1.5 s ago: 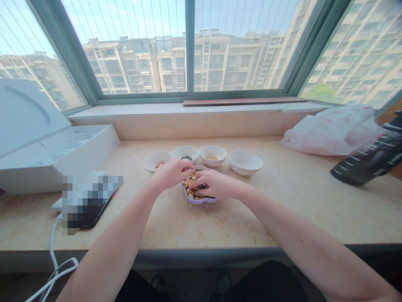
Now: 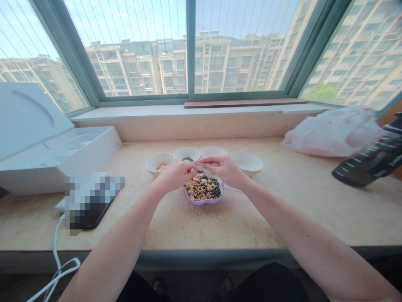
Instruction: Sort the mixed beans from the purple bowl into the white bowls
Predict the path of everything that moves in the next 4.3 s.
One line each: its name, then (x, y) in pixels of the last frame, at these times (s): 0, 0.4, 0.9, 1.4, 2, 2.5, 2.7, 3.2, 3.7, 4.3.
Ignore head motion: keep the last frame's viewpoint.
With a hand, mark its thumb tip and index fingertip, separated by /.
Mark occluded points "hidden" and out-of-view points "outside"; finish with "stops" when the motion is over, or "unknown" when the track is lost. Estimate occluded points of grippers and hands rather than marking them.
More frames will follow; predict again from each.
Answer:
pinch of yellow beans: (200, 164) (208, 155) (212, 156) (209, 157) (206, 162) (219, 158) (218, 157) hidden hidden hidden
left hand: (195, 173)/(198, 174) (196, 172)/(197, 175) (195, 174)/(198, 177) (195, 174)/(198, 177) (195, 175)/(198, 178) (197, 176)/(200, 179) (194, 171)/(197, 173) (139, 189)/(129, 181) (163, 180)/(157, 169) (203, 169)/(203, 173)
right hand: (200, 166)/(196, 166) (210, 151)/(204, 157) (212, 147)/(212, 157) (208, 156)/(208, 163) (204, 163)/(207, 162) (218, 157)/(215, 160) (216, 157)/(214, 159) (214, 159)/(211, 161) (208, 164)/(206, 167) (208, 182)/(205, 182)

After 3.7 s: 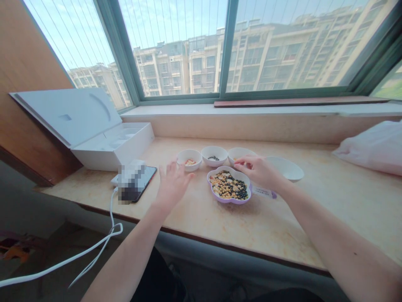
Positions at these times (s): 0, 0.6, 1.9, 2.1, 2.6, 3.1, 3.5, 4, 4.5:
black bean: hidden hidden hidden hidden (232, 173) (238, 158) (261, 146) (256, 146) hidden
left hand: (190, 174)/(185, 163) (230, 170)/(229, 173) (228, 174)/(232, 178) (228, 173)/(231, 178) (227, 171)/(229, 174) (224, 168)/(226, 172) (225, 169)/(224, 174) (214, 160)/(213, 166) (222, 163)/(220, 168)
right hand: (235, 165)/(233, 168) (233, 184)/(230, 183) (235, 182)/(235, 187) (235, 180)/(233, 185) (237, 177)/(233, 180) (238, 159)/(238, 158) (259, 142)/(255, 149) (254, 149)/(253, 146) (240, 160)/(240, 159)

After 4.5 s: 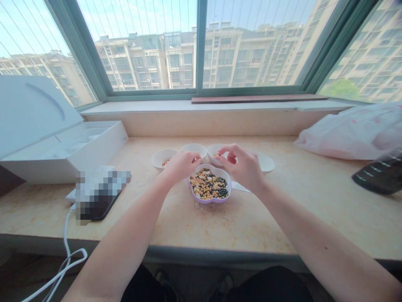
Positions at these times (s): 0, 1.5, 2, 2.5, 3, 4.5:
left hand: (202, 161)/(200, 166) (199, 156)/(199, 157) (191, 153)/(193, 155) (193, 155)/(196, 152) (200, 167)/(199, 169) (201, 170)/(199, 173)
right hand: (219, 157)/(219, 155) (215, 163)/(213, 162) (216, 166)/(213, 168) (217, 168)/(215, 170) (204, 182)/(196, 185) (213, 161)/(216, 163)

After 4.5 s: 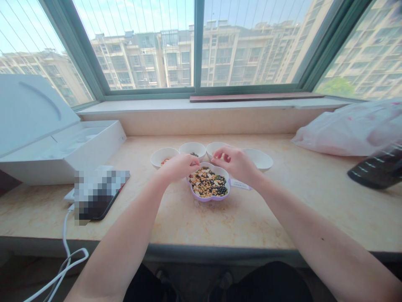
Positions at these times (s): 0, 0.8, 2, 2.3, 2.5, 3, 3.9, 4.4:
pinch of yellow beans: (214, 159) (220, 153) (216, 157) (217, 155) (221, 149) (229, 149) hidden hidden
left hand: (200, 168)/(198, 171) (199, 169)/(199, 172) (200, 169)/(200, 172) (200, 170)/(200, 172) (201, 170)/(201, 172) (199, 174)/(202, 176) (200, 181)/(201, 185) (201, 180)/(206, 182)
right hand: (212, 160)/(214, 161) (218, 152)/(222, 153) (215, 153)/(219, 163) (216, 153)/(217, 158) (219, 149)/(219, 152) (228, 150)/(228, 153) (218, 157)/(216, 158) (216, 158)/(215, 159)

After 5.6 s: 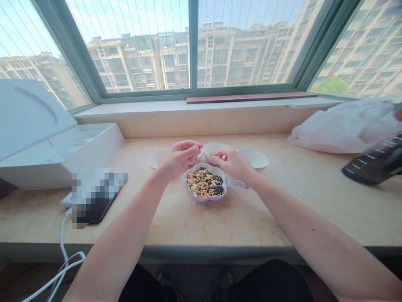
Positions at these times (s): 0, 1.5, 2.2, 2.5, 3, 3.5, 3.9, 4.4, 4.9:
pinch of black beans: (199, 151) (189, 152) hidden hidden hidden hidden hidden hidden hidden
pinch of mixed beans: hidden hidden hidden hidden (212, 186) (210, 180) (209, 165) (210, 160) (212, 155)
left hand: (202, 148)/(202, 150) (188, 153)/(191, 153) (191, 156)/(194, 155) (197, 164)/(201, 167) (199, 165)/(201, 168) (198, 165)/(201, 167) (196, 164)/(200, 166) (197, 164)/(201, 166) (188, 156)/(192, 156)
right hand: (212, 158)/(212, 161) (211, 161)/(210, 163) (217, 191)/(212, 190) (217, 190)/(215, 192) (217, 187)/(215, 192) (213, 183)/(211, 188) (210, 167)/(208, 170) (209, 161)/(210, 162) (213, 157)/(211, 157)

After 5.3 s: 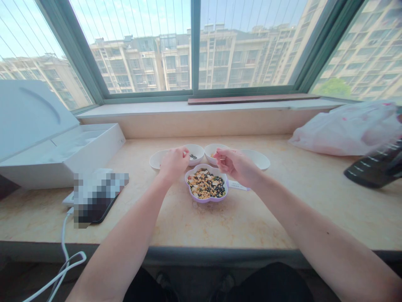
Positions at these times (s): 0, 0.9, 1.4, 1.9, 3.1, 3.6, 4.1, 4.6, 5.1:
pinch of mixed beans: (216, 154) (208, 158) hidden hidden hidden hidden hidden hidden hidden
pinch of mixed beans: hidden hidden hidden hidden (215, 180) (209, 167) (208, 160) (212, 154) (212, 153)
left hand: (187, 155)/(189, 155) (211, 162)/(213, 160) (200, 152)/(201, 153) (188, 153)/(188, 151) (201, 167)/(203, 170) (200, 166)/(202, 170) (200, 165)/(202, 168) stops
right hand: (215, 150)/(216, 159) (208, 160)/(215, 167) (208, 155)/(209, 163) (210, 163)/(210, 167) (218, 181)/(218, 184) (210, 168)/(210, 172) (207, 162)/(204, 160) (212, 157)/(210, 155) (212, 157)/(208, 154)

